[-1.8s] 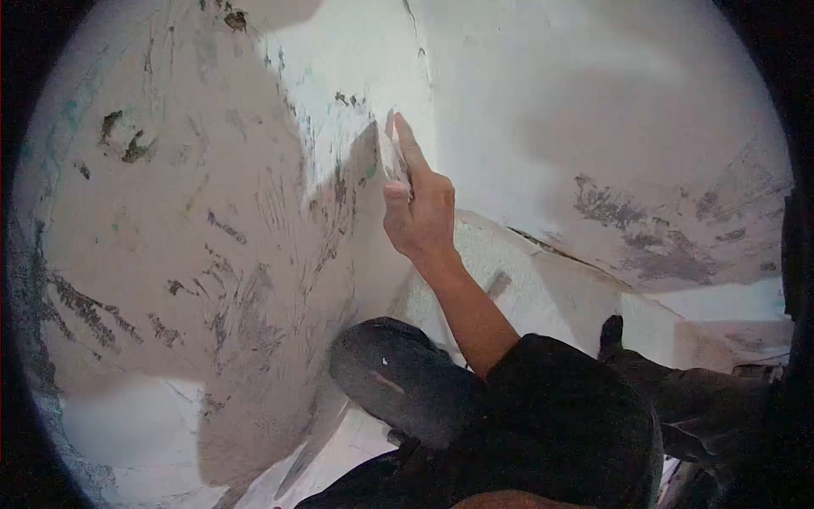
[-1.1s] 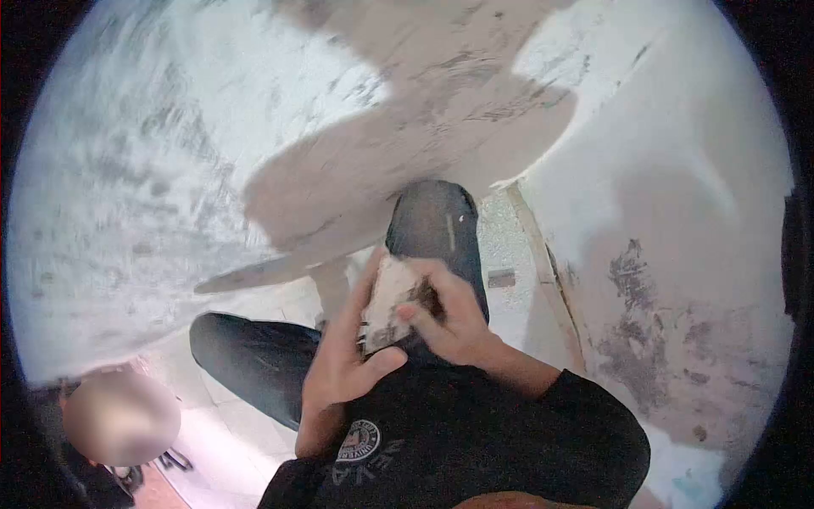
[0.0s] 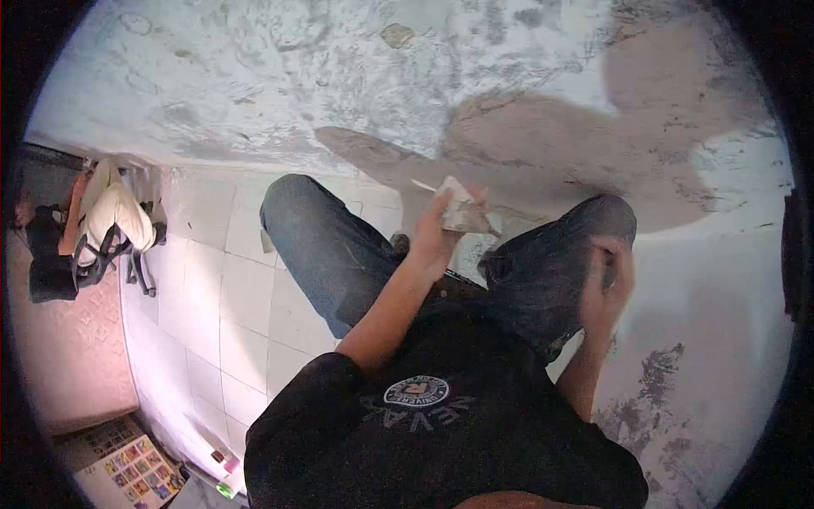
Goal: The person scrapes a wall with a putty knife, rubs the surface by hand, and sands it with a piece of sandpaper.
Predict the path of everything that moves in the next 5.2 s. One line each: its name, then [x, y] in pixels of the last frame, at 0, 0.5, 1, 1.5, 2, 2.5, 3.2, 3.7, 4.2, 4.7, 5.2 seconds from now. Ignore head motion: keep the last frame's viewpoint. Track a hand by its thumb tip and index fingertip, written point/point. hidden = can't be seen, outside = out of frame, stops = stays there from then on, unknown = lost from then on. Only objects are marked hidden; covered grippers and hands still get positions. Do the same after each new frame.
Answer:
metal putty knife: [463, 211] [469, 202] [471, 192] [474, 182] [478, 178] [488, 178] [462, 165] [655, 218] [764, 208] hidden hidden
left hand: [444, 190]/[467, 186] [434, 184]/[439, 193] [460, 160]/[498, 173] [456, 151]/[485, 169] [459, 152]/[489, 170] [470, 152]/[484, 158] [501, 161]/[479, 161] [717, 182]/[709, 145] unknown
right hand: [599, 251]/[597, 245] [480, 219]/[485, 222] [474, 189]/[478, 185] [476, 184]/[473, 170] [479, 183]/[478, 172] [488, 188]/[492, 178] [470, 209]/[480, 184] [604, 232]/[644, 175] [742, 238]/[749, 234] [750, 172]/[751, 179] [742, 177]/[744, 183]

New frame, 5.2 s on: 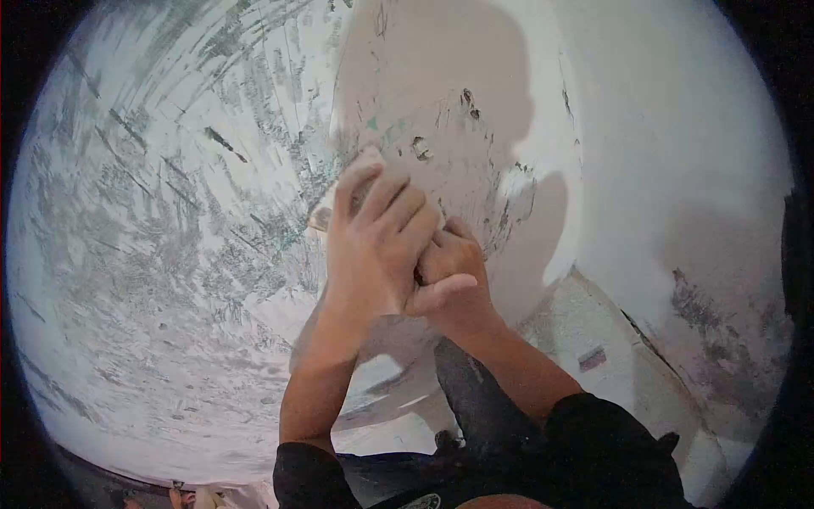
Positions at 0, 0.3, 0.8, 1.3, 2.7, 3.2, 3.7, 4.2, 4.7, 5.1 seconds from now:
metal putty knife: [352, 196] [356, 208] [352, 211] [349, 210] [352, 183] [376, 192] [401, 193] [383, 180] [368, 170] [376, 190]
left hand: [478, 283]/[418, 223] [479, 311]/[422, 225] [467, 324]/[443, 202] [475, 282]/[414, 229] [472, 223]/[422, 203] [488, 232]/[429, 216] [498, 229]/[440, 211] [487, 204]/[434, 194] [473, 202]/[423, 186] [489, 203]/[435, 194]
right hand: [399, 268]/[410, 260] [396, 283]/[407, 266] [397, 288]/[405, 265] [403, 270]/[403, 251] [406, 245]/[396, 226] [410, 246]/[408, 226] [418, 245]/[425, 230] [408, 238]/[398, 203] [399, 224]/[400, 214] [421, 228]/[416, 214]

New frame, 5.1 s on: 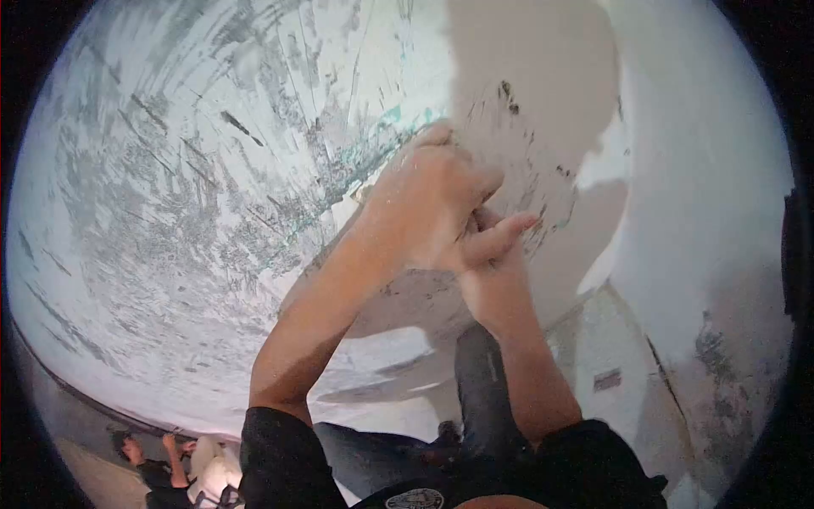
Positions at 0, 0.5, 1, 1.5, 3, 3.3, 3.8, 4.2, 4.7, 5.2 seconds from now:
metal putty knife: [394, 182] [400, 340] [404, 428] [378, 465] [333, 425] [347, 415] [360, 413] [372, 410] [344, 459] [421, 330]
left hand: [514, 212]/[458, 194] [481, 336]/[453, 284] [349, 427]/[387, 423] [339, 461]/[383, 457] [315, 423]/[325, 409] [347, 407]/[358, 396] [304, 471]/[331, 436] [365, 457]/[368, 448] [367, 460]/[392, 431] [425, 431]/[418, 428]
right hand: [438, 227]/[437, 211] [497, 313]/[499, 313] [432, 412]/[445, 411] [383, 473]/[386, 439] [318, 460]/[319, 445] [326, 455]/[327, 446] [328, 452]/[329, 450] [372, 455]/[371, 438] [365, 478]/[359, 441] [467, 354]/[462, 308]

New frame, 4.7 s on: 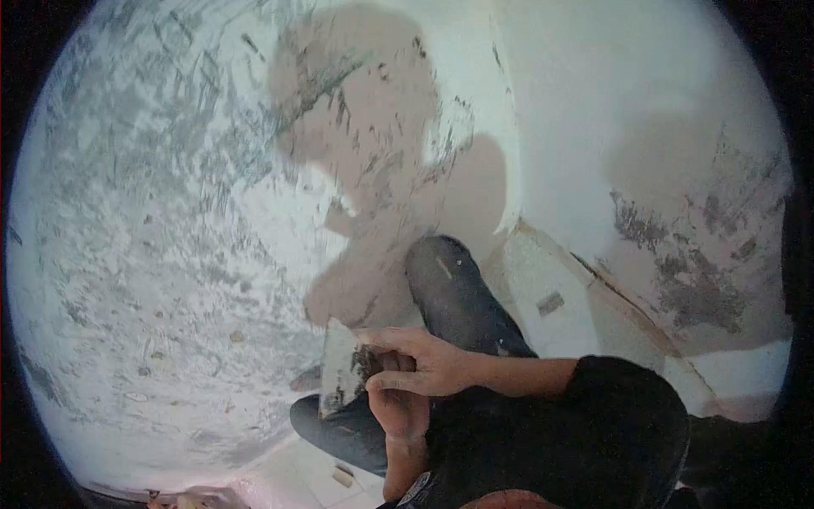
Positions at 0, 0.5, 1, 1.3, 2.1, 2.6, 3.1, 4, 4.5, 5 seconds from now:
metal putty knife: [343, 369] [400, 145] [363, 80] [364, 82] [360, 80] [368, 83] [369, 68] [373, 60] [380, 72] [380, 66]
left hand: [365, 371]/[379, 334] [425, 232]/[419, 229] [396, 106]/[415, 72] [399, 114]/[412, 77] [396, 106]/[403, 77] [402, 102]/[411, 74] [400, 101]/[407, 73] [405, 94]/[410, 63] [408, 97]/[420, 68] [408, 95]/[417, 61]
right hand: [374, 383]/[352, 342] [437, 149]/[422, 137] [389, 98]/[377, 98] [395, 101]/[383, 107] [392, 101]/[385, 105] [389, 95]/[381, 100] [392, 91]/[384, 96] [394, 86]/[386, 89] [400, 90]/[394, 97] [400, 86]/[393, 96]

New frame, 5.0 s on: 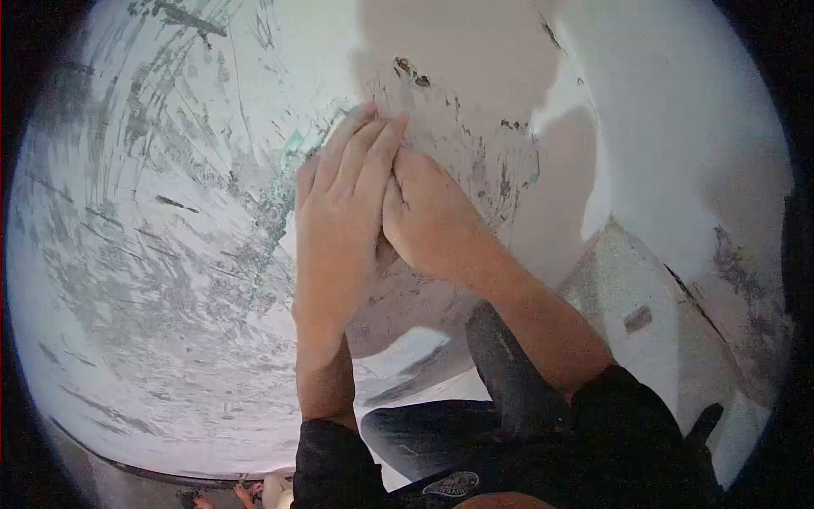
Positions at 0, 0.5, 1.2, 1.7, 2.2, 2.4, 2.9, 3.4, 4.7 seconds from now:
metal putty knife: [338, 153] [331, 157] [404, 336] [431, 395] hidden hidden hidden hidden [328, 301]
left hand: [395, 190]/[395, 121] [379, 189]/[382, 110] [388, 201]/[389, 143] [432, 393]/[430, 374] [425, 412]/[414, 397] [455, 404]/[450, 392] [441, 419]/[437, 408] [398, 395]/[392, 379] [383, 318]/[378, 306]
right hand: [379, 177]/[384, 179] [367, 172]/[368, 173] [398, 205]/[396, 171] [430, 397]/[434, 398] [411, 434]/[418, 424] [427, 436]/[436, 418] [416, 436]/[430, 435] [400, 403]/[404, 398] [372, 334]/[379, 332]

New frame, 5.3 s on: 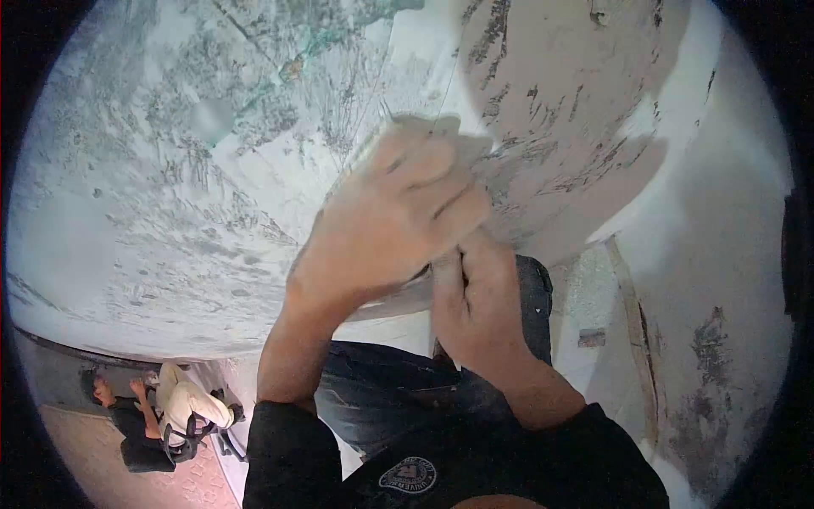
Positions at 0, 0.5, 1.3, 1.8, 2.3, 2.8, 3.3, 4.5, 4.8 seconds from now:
metal putty knife: [369, 169] [375, 173] [382, 179] [385, 188] [386, 175] [381, 173] hidden [378, 184] [385, 197]
left hand: [459, 240]/[458, 219] [486, 234]/[485, 218] [449, 243]/[463, 216] [450, 246]/[459, 220] [445, 240]/[455, 212] [444, 237]/[458, 212] [482, 214]/[480, 215] [451, 250]/[462, 223] [437, 253]/[445, 235]
right hand: [436, 254]/[442, 260] [494, 248]/[505, 224] [432, 250]/[437, 253] [431, 259]/[438, 267] [425, 238]/[432, 242] [427, 245]/[434, 249] [467, 232]/[476, 209] [429, 259]/[436, 265] [420, 266]/[431, 270]

